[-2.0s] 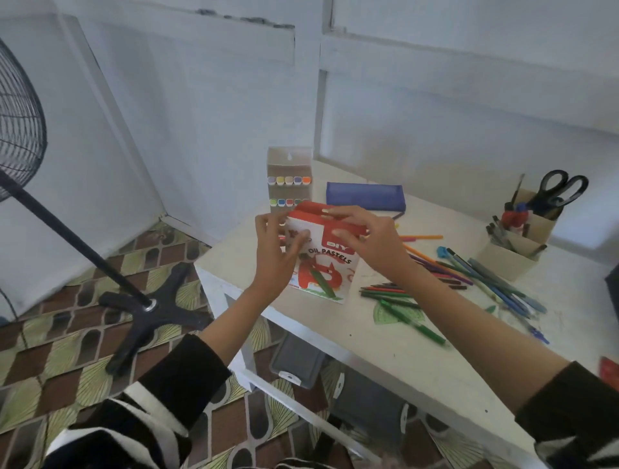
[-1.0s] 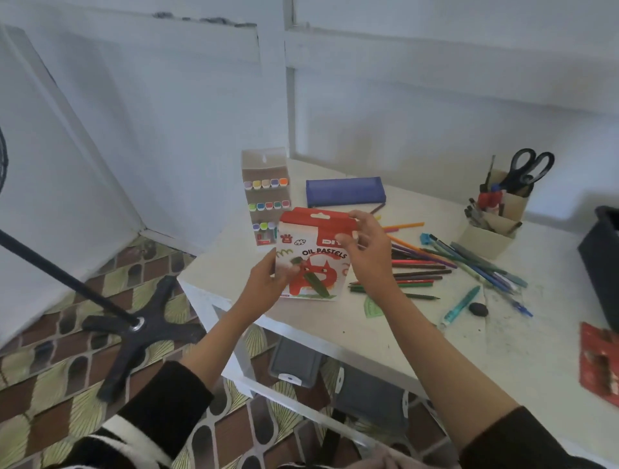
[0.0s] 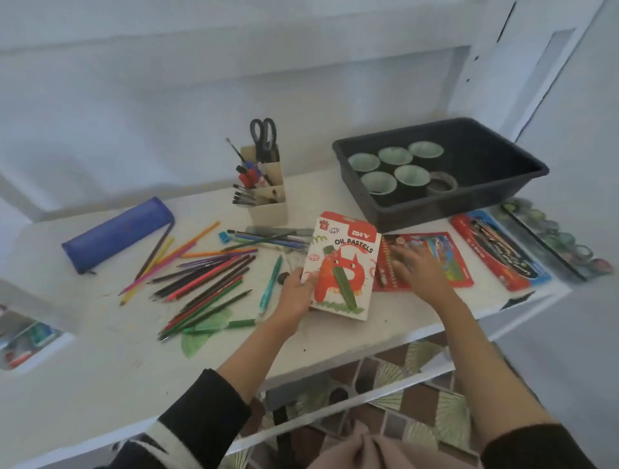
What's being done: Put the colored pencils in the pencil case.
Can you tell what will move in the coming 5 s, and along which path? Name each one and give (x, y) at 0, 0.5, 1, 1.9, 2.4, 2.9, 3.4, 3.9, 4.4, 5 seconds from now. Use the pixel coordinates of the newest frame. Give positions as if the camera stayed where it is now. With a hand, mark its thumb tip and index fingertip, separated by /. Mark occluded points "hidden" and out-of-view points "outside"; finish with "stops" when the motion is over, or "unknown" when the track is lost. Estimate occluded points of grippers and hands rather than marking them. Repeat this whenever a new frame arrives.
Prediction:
red and white oil pastels box: (341, 266) (388, 259) (313, 227) stops
blue mesh pencil case: (118, 234) (118, 234) (118, 234) (122, 231) (102, 208) (125, 208) (127, 215) (154, 236) (164, 228) (184, 213)
left hand: (316, 269)/(318, 270) (340, 268)/(321, 282) (283, 263)/(279, 269) (126, 250)/(122, 236) (89, 231)/(94, 234) (101, 209)/(111, 210) (123, 208)/(114, 197) (129, 214)/(133, 207) (108, 267)/(113, 259) (178, 226)/(178, 229)
right hand: (391, 260)/(393, 250) (411, 256)/(414, 257) (382, 242)/(386, 234) (215, 269)/(211, 260) (210, 261)/(209, 259) (141, 253)/(132, 212) (135, 214)/(120, 209) (150, 211)/(138, 208) (183, 186)/(165, 184) (182, 206)/(192, 181)

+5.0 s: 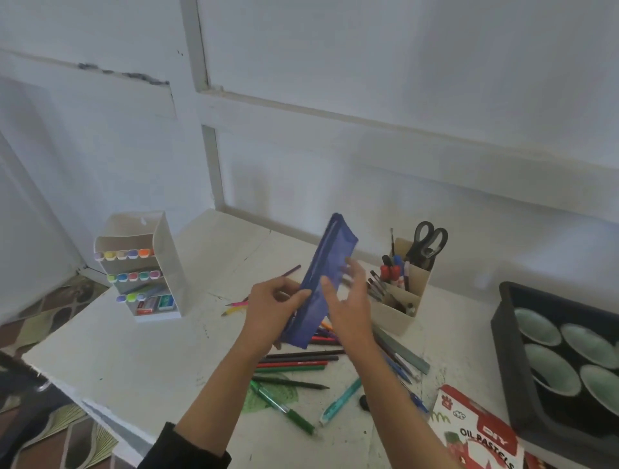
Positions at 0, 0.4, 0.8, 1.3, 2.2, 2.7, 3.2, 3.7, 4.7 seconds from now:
blue mesh pencil case: (320, 280) (297, 295) (300, 294) (293, 305) (297, 308) (295, 310) (295, 317) (301, 318) (293, 318)
translucent gray ruler: (401, 350) (401, 350) (401, 350) (401, 350) (357, 302) hidden hidden hidden hidden
gray pen with white tip: (397, 358) (397, 358) (397, 358) hidden hidden hidden (375, 338) (332, 316) hidden
left hand: (308, 290)/(307, 295) (300, 294)/(304, 299) (283, 294)/(294, 292) (273, 293)/(267, 310) (280, 297)/(279, 313) (274, 298)/(268, 318) (275, 302)/(278, 320) (283, 303)/(285, 320) (274, 302)/(276, 317)
right hand: (323, 276)/(344, 255) (312, 292)/(308, 287) (316, 293)/(313, 303) (355, 320)/(356, 327) (374, 321)/(377, 313) (336, 297)/(327, 291) (389, 350)/(391, 349) (334, 327)/(337, 321) (381, 348)/(382, 348)

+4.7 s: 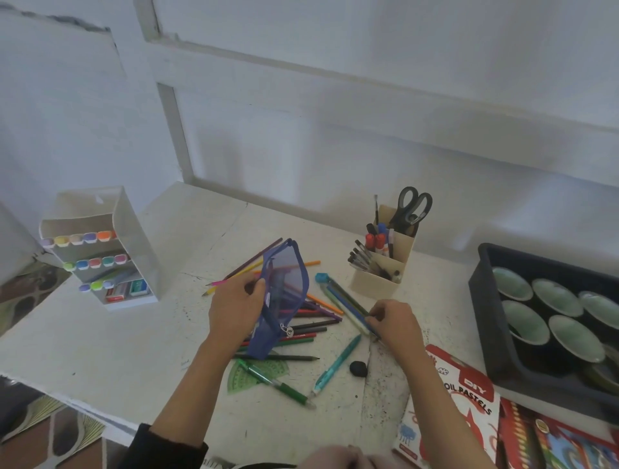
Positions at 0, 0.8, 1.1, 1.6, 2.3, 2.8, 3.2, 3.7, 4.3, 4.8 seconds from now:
blue mesh pencil case: (280, 297) (279, 303) (276, 307) (272, 308) (248, 301) (251, 302) (252, 302) (256, 305) (260, 304) (263, 305)
yellow and black striped pencil: (348, 302) (351, 305) (348, 305) (300, 307) (248, 306) (252, 314) (251, 313) (249, 310) stops
small blue sharpener: (321, 278) (321, 278) (321, 278) (321, 278) (284, 279) (250, 281) (247, 272) (248, 273) stops
pale green pen: (346, 311) (346, 311) (346, 311) (346, 311) (346, 311) (346, 311) (346, 311) (344, 309) (342, 306) (291, 297)
left hand: (258, 279)/(262, 295) (255, 288)/(254, 308) (255, 294)/(255, 313) (248, 297)/(248, 318) (223, 298)/(226, 302) (228, 297)/(231, 299) (231, 299)/(236, 301) (233, 298)/(237, 302) (237, 297)/(243, 300) (243, 298)/(251, 303)
right hand: (368, 316)/(369, 315) (369, 319)/(369, 320) (367, 320)/(370, 319) (321, 319)/(320, 317) (324, 279)/(317, 278) (246, 286)/(247, 275) (247, 297)/(242, 302) (292, 276)/(285, 278) (360, 318)/(362, 318) (306, 306)/(308, 310)

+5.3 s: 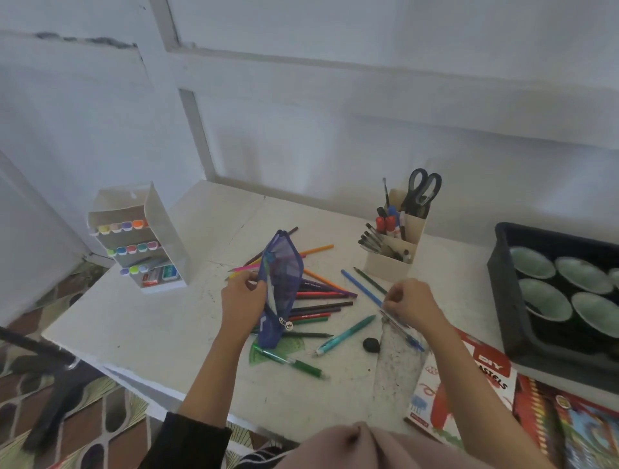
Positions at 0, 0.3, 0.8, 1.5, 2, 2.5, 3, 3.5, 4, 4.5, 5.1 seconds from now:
blue mesh pencil case: (280, 287) (284, 287) (281, 289) (281, 293) (281, 293) (277, 294) (277, 293) (269, 295) (264, 295) (264, 295) (253, 295)
blue ballpoint pen: (403, 331) (404, 332) (374, 296) hidden hidden hidden hidden hidden hidden hidden hidden
small black eraser: (371, 345) (371, 345) (371, 345) (371, 344) (319, 291) hidden hidden hidden hidden hidden hidden
teal pen: (344, 335) (344, 335) (344, 335) (344, 335) (344, 335) (337, 339) (323, 288) (267, 286) (265, 287) (265, 286) hidden
green pen: (289, 362) (289, 362) (289, 362) (289, 362) (289, 362) (289, 362) (289, 362) (289, 362) (301, 361) (335, 297) (247, 284)
left hand: (260, 281)/(267, 283) (268, 281)/(275, 283) (262, 285)/(270, 286) (260, 288)/(268, 290) (259, 288)/(267, 290) (251, 291)/(259, 292) (252, 289)/(260, 290) (239, 294)/(245, 293) (232, 296)/(237, 297) (234, 289)/(233, 289) (215, 271)/(227, 276)
right hand: (382, 302)/(384, 303) (396, 334)/(401, 328) (355, 288)/(357, 292) (360, 335)/(367, 325) (317, 303)/(318, 289) (345, 339)/(340, 329) (313, 281)/(315, 282) (299, 329)/(309, 331) (330, 356)/(330, 352) (347, 308)/(343, 305) (302, 330)/(298, 330)

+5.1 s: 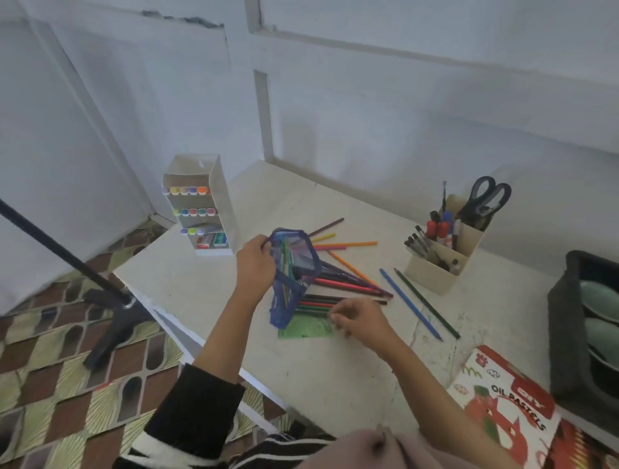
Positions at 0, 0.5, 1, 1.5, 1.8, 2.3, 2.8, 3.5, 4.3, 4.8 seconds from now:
blue mesh pencil case: (292, 275) (233, 299) (233, 300) (242, 303) (251, 306) (259, 302) (273, 309) (268, 307) (268, 305) (276, 315)
green pen: (288, 263) (224, 288) (219, 294) hidden hidden hidden hidden hidden hidden hidden
green translucent protractor: (306, 327) (294, 327) (288, 308) (226, 288) (223, 301) hidden hidden hidden hidden hidden
left hand: (262, 245)/(272, 252) (194, 278)/(207, 278) (199, 284)/(204, 284) (215, 283)/(206, 261) (224, 285)/(228, 276) (258, 295)/(275, 286) (262, 310)/(267, 311) (298, 342)/(300, 334) (286, 317)/(285, 317) (271, 302)/(275, 308)
right hand: (333, 317)/(329, 316) (296, 336)/(297, 309) (310, 320)/(313, 327) (236, 266)/(245, 285) (266, 303)/(265, 299) (267, 341)/(273, 326) (293, 347)/(297, 339) (292, 346)/(294, 335) (288, 333)/(291, 336) (288, 338)/(295, 347)

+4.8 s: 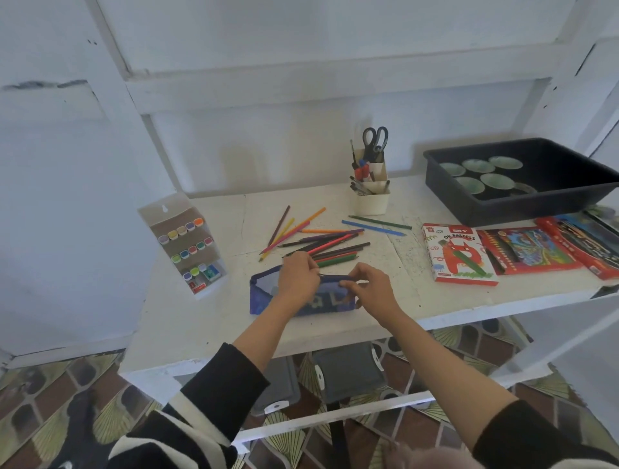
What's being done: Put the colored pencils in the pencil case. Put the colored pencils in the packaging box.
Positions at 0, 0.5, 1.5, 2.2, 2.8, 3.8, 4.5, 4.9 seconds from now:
blue mesh pencil case: (305, 293) (324, 289) (249, 208) (231, 228) stops
red colored pencil box: (527, 250) (527, 250) (527, 250) (527, 250) (527, 250) (542, 239) (589, 197) (441, 211)
left hand: (310, 272)/(315, 274) (291, 266)/(293, 254) (238, 215)/(247, 216) (280, 239)/(274, 224) (440, 260)/(452, 258) (508, 238)/(513, 225) (543, 188)/(512, 180) (486, 198)/(390, 198)
right hand: (342, 282)/(350, 285) (373, 280)/(375, 281) (376, 248)/(368, 242) (395, 250)/(384, 239) (537, 299)/(526, 280) (579, 245)/(566, 245) outside (468, 229)/(460, 233)

